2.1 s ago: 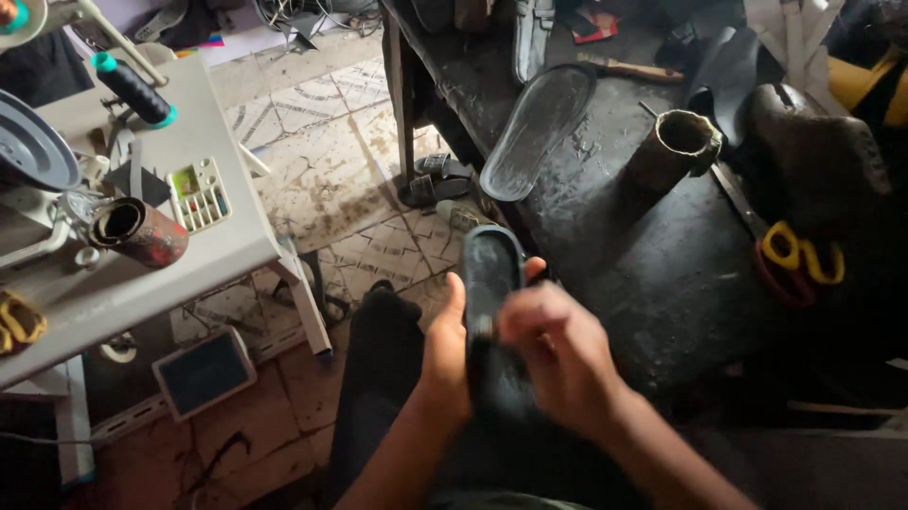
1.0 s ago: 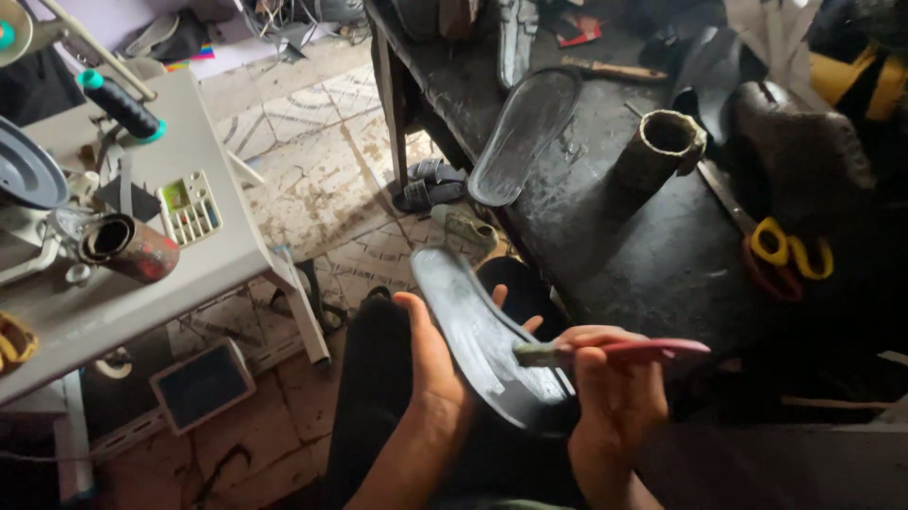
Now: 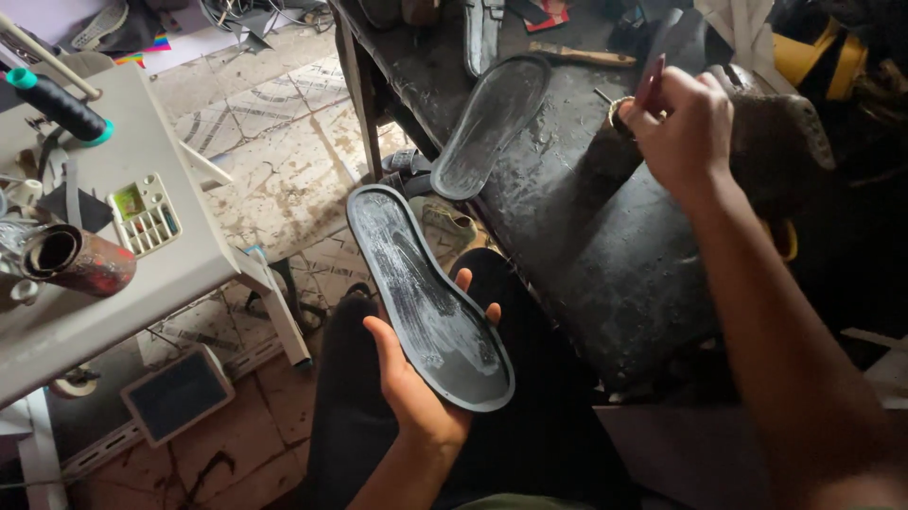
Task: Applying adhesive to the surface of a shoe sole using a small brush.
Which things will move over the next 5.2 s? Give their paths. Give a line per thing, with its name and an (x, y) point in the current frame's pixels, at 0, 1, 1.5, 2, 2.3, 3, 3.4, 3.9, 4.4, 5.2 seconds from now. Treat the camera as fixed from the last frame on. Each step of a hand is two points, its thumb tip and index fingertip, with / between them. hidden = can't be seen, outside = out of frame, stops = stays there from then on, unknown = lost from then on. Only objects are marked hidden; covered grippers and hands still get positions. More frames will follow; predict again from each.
black rubber shoe sole: (430, 299) (430, 283) (414, 272) (405, 293) (437, 285) (482, 281) (490, 290) (505, 296) (483, 296) (466, 301)
small red-handled brush: (648, 88) (677, 115) (684, 83) (693, 45) (661, 127) (550, 411) (534, 429) (522, 371) (534, 439) (529, 419)
left hand: (362, 320)/(421, 264) (352, 300)/(436, 244) (325, 306)/(428, 237) (305, 325)/(408, 245) (342, 294)/(428, 234) (410, 282)/(497, 253) (423, 291)/(506, 261) (424, 292)/(520, 278) (410, 291)/(502, 268) (396, 296)/(489, 275)
right hand: (629, 103)/(647, 102) (702, 93)/(703, 113) (889, 75)/(851, 92) (720, 57)/(724, 60) outside (526, 411)/(513, 394) (518, 416)/(511, 415) (507, 379)/(497, 375) (511, 440)/(509, 434) (509, 407)/(499, 400)

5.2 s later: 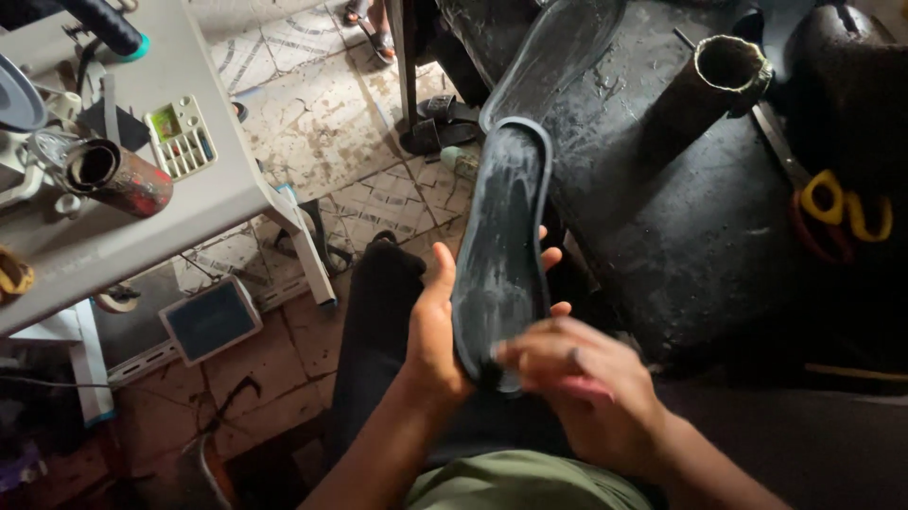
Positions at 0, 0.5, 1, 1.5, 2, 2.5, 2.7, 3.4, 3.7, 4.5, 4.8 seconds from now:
black rubber shoe sole: (502, 255) (506, 252) (507, 244) (519, 252) (513, 248) (515, 249) (514, 245) (519, 247) (520, 240) (538, 262) (529, 262)
small red-handled brush: (559, 380) (556, 369) (672, 243) (724, 129) (770, 29) (780, 24) (821, 9) hidden hidden (580, 362) (587, 351)
left hand: (430, 243)/(529, 230) (433, 242)/(538, 234) (438, 235)/(532, 219) (437, 243)/(521, 208) (435, 245)/(517, 210) (436, 246)/(518, 209) (436, 246)/(513, 207) (446, 249)/(522, 214) (440, 245)/(534, 218) (444, 264)/(536, 266) (442, 267)/(522, 264)
right hand: (539, 366)/(530, 358) (551, 346)/(532, 355) (633, 274)/(624, 275) outside (759, 28)/(770, 30) (760, 18)/(772, 25) outside (804, 20)/(789, 36) (778, 53)/(757, 57) (559, 375)/(570, 353) (564, 365)/(577, 345)

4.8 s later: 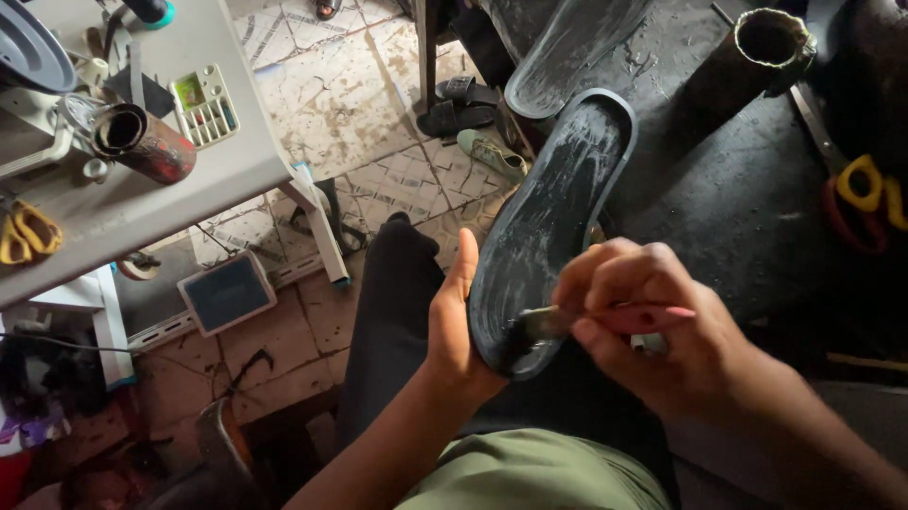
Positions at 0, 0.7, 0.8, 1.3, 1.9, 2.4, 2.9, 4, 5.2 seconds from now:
black rubber shoe sole: (548, 234) (527, 235) (526, 237) (531, 237) (532, 259) (525, 272) (526, 250) (554, 266) (572, 258)
small red-handled brush: (607, 320) (577, 354) (583, 337) (598, 284) (592, 271) (609, 213) (618, 269) (646, 222) (609, 270)
left hand: (458, 237)/(540, 236) (445, 234)/(540, 218) (448, 235)/(542, 222) (448, 241)/(522, 239) (454, 251)/(526, 245) (464, 256)/(540, 250) (452, 242)/(536, 235) (486, 258)/(554, 240) (481, 254)/(549, 242)
right hand: (582, 334)/(597, 314) (563, 358)/(580, 331) (575, 350)/(582, 327) (577, 312)/(585, 297) (584, 259)/(590, 245) (588, 223)/(595, 223) (602, 266)/(633, 247) (613, 223)/(636, 214) (580, 262)/(599, 262)

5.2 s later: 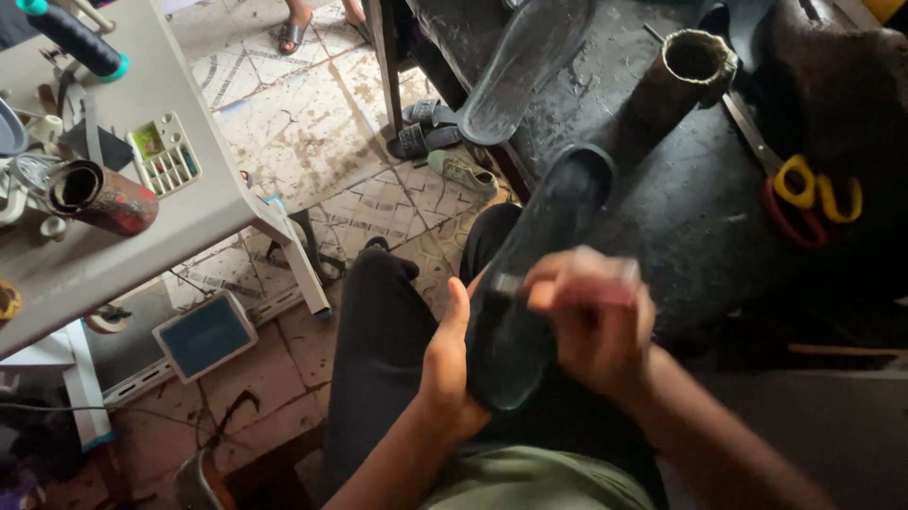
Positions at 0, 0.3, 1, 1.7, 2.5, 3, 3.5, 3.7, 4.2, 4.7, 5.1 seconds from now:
black rubber shoe sole: (536, 276) (519, 281) (510, 278) (479, 327) (498, 301) (511, 286) (503, 279) (502, 268) (518, 250) (525, 240) (517, 246)
small red-handled brush: (567, 289) (546, 297) (560, 329) (579, 224) (621, 217) (640, 183) (559, 309) (775, 187) (873, 58) (811, 97) (783, 95)
left hand: (447, 281)/(514, 262) (442, 280)/(504, 259) (433, 280)/(492, 265) (400, 288)/(489, 282) (419, 286)/(501, 268) (430, 278)/(512, 256) (420, 272)/(499, 255) (417, 260)/(507, 244) (451, 244)/(528, 235) (461, 238)/(527, 224) (457, 244)/(517, 229)
right hand: (540, 283)/(556, 282) (528, 301)/(546, 298) (544, 361)/(555, 339) (571, 263)/(577, 241) (576, 220)/(602, 211) (606, 186)/(632, 170) (551, 311)/(563, 298) (820, 183)/(802, 185) outside/(885, 85) (779, 82)/(766, 79) (762, 76)/(726, 87)

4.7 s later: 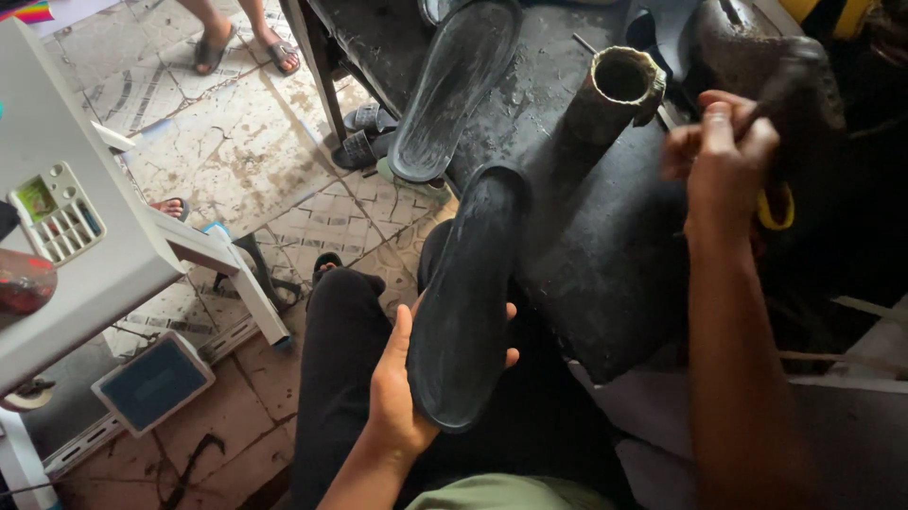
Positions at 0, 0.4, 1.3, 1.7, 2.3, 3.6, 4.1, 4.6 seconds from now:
black rubber shoe sole: (467, 297) (460, 302) (445, 314) (445, 311) (450, 317) (654, 195) (663, 198) (617, 249)
black rubber shoe sole: (455, 89) (455, 89) (455, 89) (455, 89) (455, 89) (455, 89) (447, 115) (465, 209)
small red-handled brush: (745, 120) (719, 119) (604, 120) (612, 121) (640, 57) hidden hidden (646, 125)
left hand: (397, 304)/(468, 278) (395, 308)/(460, 282) (376, 320)/(445, 289) (377, 318)/(444, 291) (349, 318)/(447, 288) (471, 170)/(383, 72) (453, 222)/(369, 159) (477, 290)/(394, 237)
right hand: (713, 107)/(700, 102) (695, 100)/(662, 110) (609, 96)/(615, 56) (609, 106)/(615, 54) (592, 96)/(674, 39) (625, 276)/(706, 238) (624, 278)/(703, 246) (602, 299)/(677, 263)

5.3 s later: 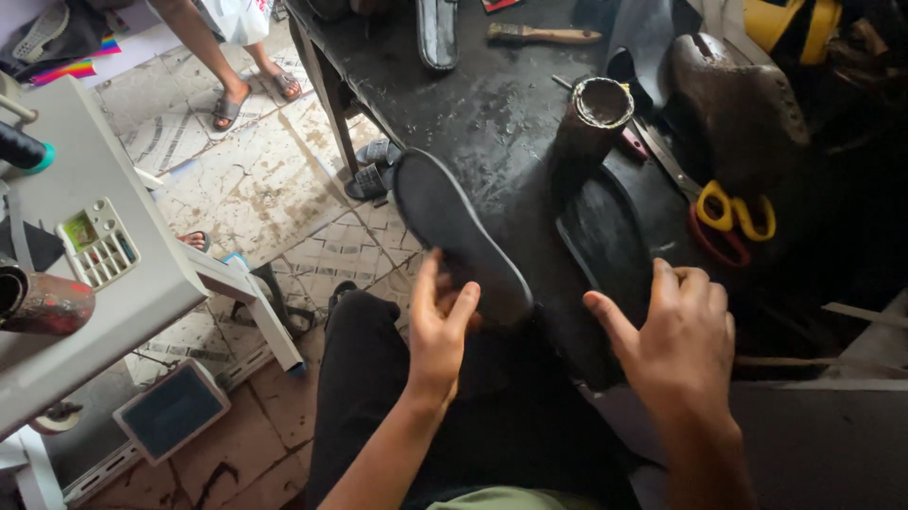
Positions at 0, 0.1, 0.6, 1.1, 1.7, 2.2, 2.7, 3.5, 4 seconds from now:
black rubber shoe sole: (461, 238) (452, 227) (487, 197) (490, 172) stops
black strappy sandal: (437, 33) (437, 33) (437, 33) (437, 33) outside (421, 53) (360, 151) (370, 260) (338, 293)
left hand: (473, 288)/(441, 251) (471, 277)/(434, 238) (479, 251)/(426, 206) (434, 129)/(418, 113) (426, 12)/(421, 7) (410, 160)/(411, 116) (395, 327)/(385, 279) (233, 394)/(336, 309) (235, 420)/(308, 306)
right hand: (587, 307)/(665, 268) (588, 303)/(664, 265) (601, 262)/(634, 232) (638, 260)/(636, 246) (712, 274)/(681, 268) (558, 233)/(543, 209) (407, 342)/(435, 253) (435, 446)/(371, 358) (395, 433)/(360, 370)

